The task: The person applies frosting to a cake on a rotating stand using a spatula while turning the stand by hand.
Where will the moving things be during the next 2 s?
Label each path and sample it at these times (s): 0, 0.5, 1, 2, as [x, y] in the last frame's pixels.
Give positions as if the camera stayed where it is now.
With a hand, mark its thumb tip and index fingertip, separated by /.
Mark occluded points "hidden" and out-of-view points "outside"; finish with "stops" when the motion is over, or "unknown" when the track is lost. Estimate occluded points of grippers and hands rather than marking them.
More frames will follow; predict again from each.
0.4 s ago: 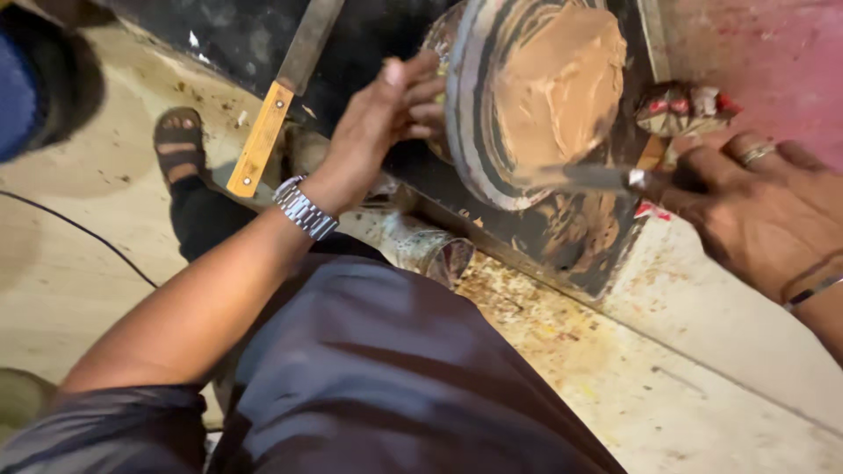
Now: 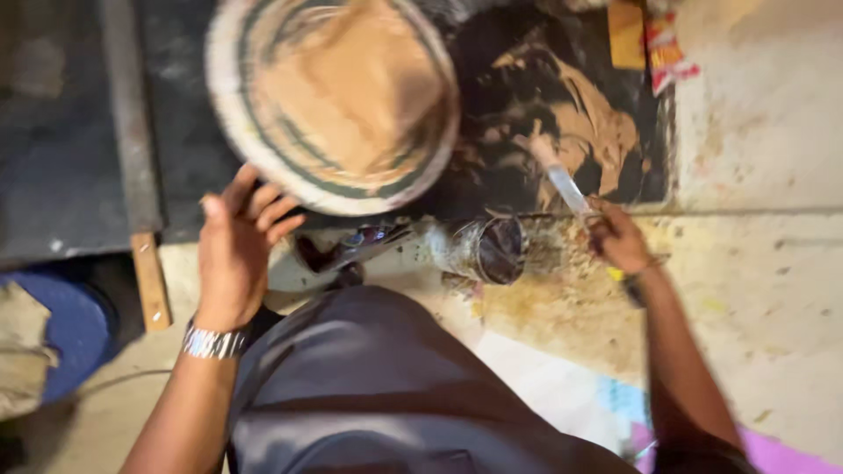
round rotating cake stand with chocolate-frosted cake: [335, 92] [322, 59] [313, 57] [301, 51]
metal frosting spatula with blue handle: [573, 196] [420, 209] [446, 196] [488, 216]
left hand: [215, 203]/[267, 168] [215, 170]/[251, 153] [216, 174]/[248, 155] [262, 217]/[264, 188]
right hand: [592, 229]/[585, 207] [450, 231]/[450, 221] [460, 214]/[459, 189] [487, 238]/[500, 204]

